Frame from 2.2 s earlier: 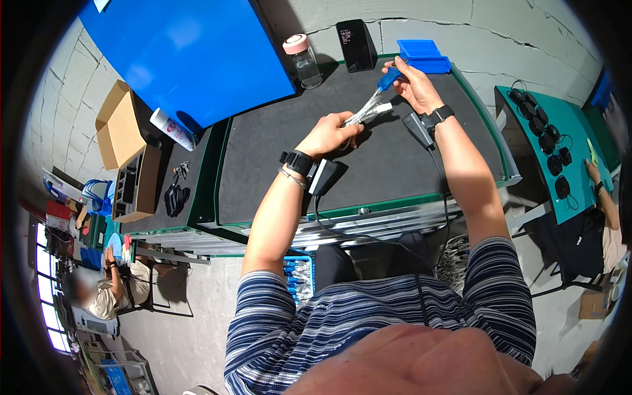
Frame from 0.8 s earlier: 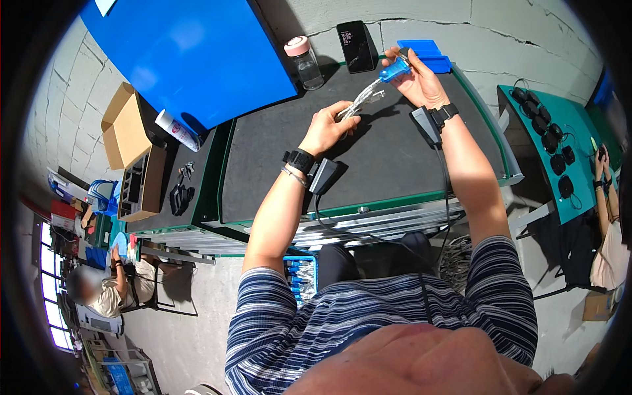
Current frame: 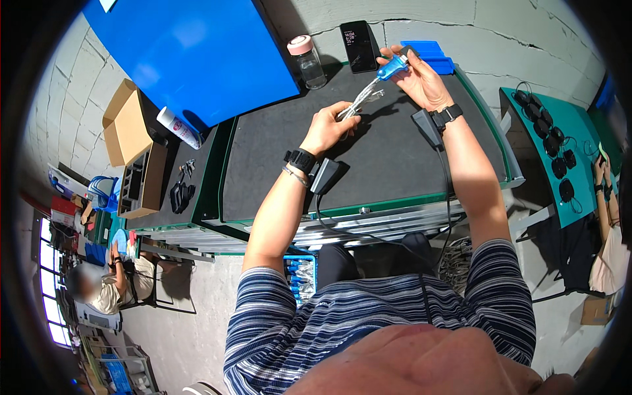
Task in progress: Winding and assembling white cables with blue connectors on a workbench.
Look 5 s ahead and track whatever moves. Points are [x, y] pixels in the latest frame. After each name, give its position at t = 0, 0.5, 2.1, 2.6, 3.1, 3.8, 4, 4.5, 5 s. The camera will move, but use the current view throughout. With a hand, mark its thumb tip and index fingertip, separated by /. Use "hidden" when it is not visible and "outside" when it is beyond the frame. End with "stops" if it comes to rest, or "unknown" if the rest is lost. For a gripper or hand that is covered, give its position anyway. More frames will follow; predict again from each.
bundled white cable with blue connector: [360, 99] [360, 102] [369, 114] [369, 114] [362, 102] [364, 109] [363, 107] [353, 98] [364, 97]
left hand: [358, 120]/[357, 112] [357, 123]/[357, 119] [368, 130]/[364, 129] [369, 128]/[362, 129] [359, 122]/[356, 114] [360, 126]/[359, 118] [360, 124]/[359, 117] [359, 110]/[358, 111] [365, 112]/[369, 112]
right hand: [413, 50]/[392, 48] [407, 53]/[389, 51] [408, 54]/[386, 56] [418, 53]/[391, 57] [417, 53]/[385, 55] [407, 62]/[389, 62] [409, 61]/[391, 61] [367, 94]/[350, 86] [373, 82]/[361, 80]

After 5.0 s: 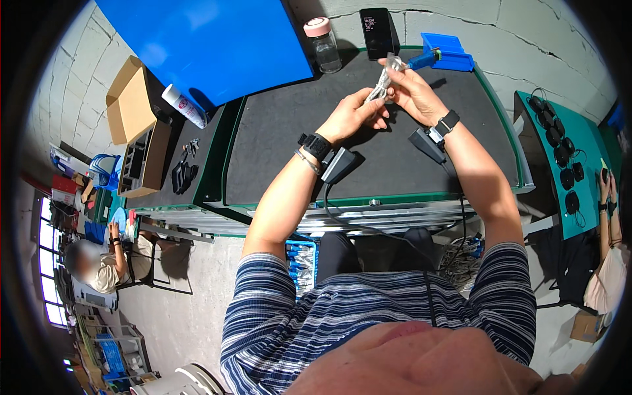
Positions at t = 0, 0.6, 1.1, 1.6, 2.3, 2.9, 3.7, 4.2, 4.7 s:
left hand: [382, 101]/[386, 101] [367, 86]/[384, 110] [370, 91]/[370, 95] [381, 102]/[385, 102] [372, 92]/[377, 106] [369, 100]/[362, 95] [368, 98]/[360, 88] [374, 105]/[366, 89] [376, 95]/[368, 85]

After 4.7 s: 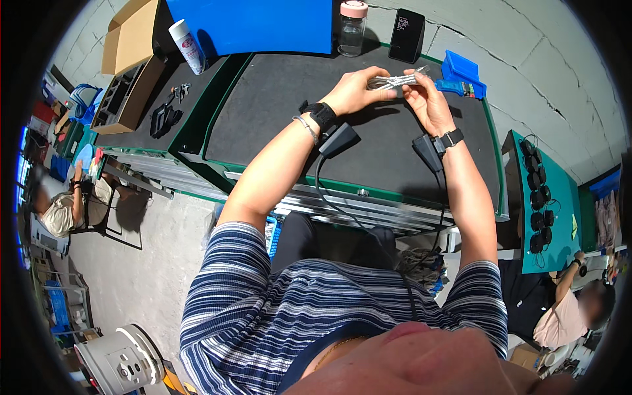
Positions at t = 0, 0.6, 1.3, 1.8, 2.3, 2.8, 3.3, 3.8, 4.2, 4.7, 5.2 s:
bundled white cable with blue connector: [394, 82] [394, 85] [400, 89] [400, 95] [398, 101] [401, 99] [401, 98] [397, 96] [396, 95] [401, 102] [407, 71]
left hand: [391, 90]/[385, 79] [387, 78]/[387, 95] [393, 97]/[386, 89] [394, 98]/[386, 107] [394, 99]/[389, 104] [395, 93]/[392, 98] [393, 88]/[391, 88] [390, 83]/[389, 102] [391, 88]/[390, 102] [394, 94]/[392, 86] [387, 73]/[391, 83]
right hand: [420, 74]/[408, 72] [418, 75]/[406, 74] [396, 82]/[393, 84] [398, 82]/[394, 92] [396, 81]/[394, 93] [401, 79]/[394, 92] [401, 80]/[395, 92] [397, 81]/[392, 93] [397, 81]/[389, 86] [395, 84]/[389, 93] [404, 83]/[405, 71]

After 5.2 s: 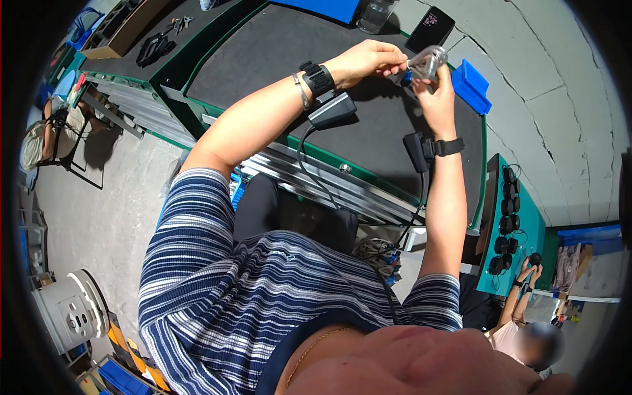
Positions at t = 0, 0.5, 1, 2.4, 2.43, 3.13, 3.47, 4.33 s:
bundled white cable with blue connector: [425, 63] [420, 63] [427, 67] [426, 69] [426, 69] [432, 73] [437, 74] [443, 72]
left hand: [404, 58]/[405, 69] [411, 62]/[410, 67] [416, 73]/[418, 64] [417, 91]/[410, 100] [418, 92]/[410, 101] [420, 82]/[417, 106] [418, 79]/[419, 100] [415, 68]/[409, 77]
right hand: [417, 73]/[422, 63] [419, 72]/[416, 58] [437, 69]/[420, 62] [437, 66]/[420, 60] [438, 67]/[420, 61] [448, 69]/[427, 63] [454, 71]/[432, 63] [436, 76]/[431, 65]

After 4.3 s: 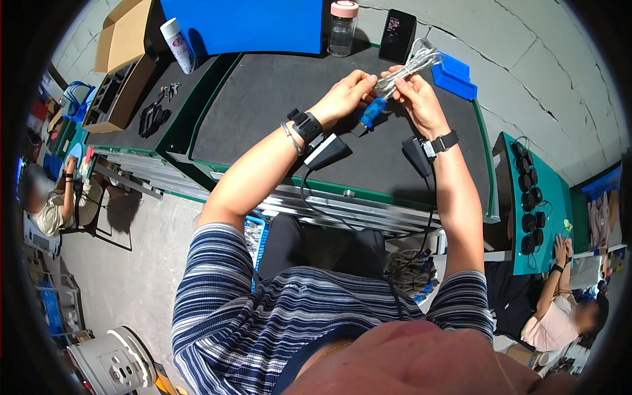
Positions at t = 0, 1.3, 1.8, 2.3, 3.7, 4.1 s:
bundled white cable with blue connector: [403, 73] [374, 112] [337, 120] [219, 292] [257, 274] [257, 275]
left hand: [375, 79]/[375, 89] [374, 122]/[380, 112] [334, 142]/[338, 125] [213, 286]/[217, 286] [253, 272]/[245, 268] [255, 272]/[253, 273]
right hand: [397, 79]/[391, 70] [419, 89]/[415, 84] [414, 83]/[409, 78] [418, 80]/[414, 77] unknown

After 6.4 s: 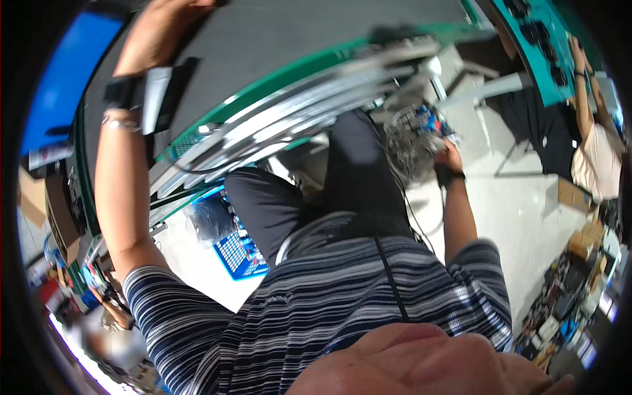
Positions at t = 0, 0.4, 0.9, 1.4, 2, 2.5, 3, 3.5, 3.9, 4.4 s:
bundled white cable with blue connector and black tie: [437, 145] [551, 82] outside outside outside outside outside outside outside outside
right hand: [444, 139]/[443, 144] [556, 86]/[541, 55] outside unknown

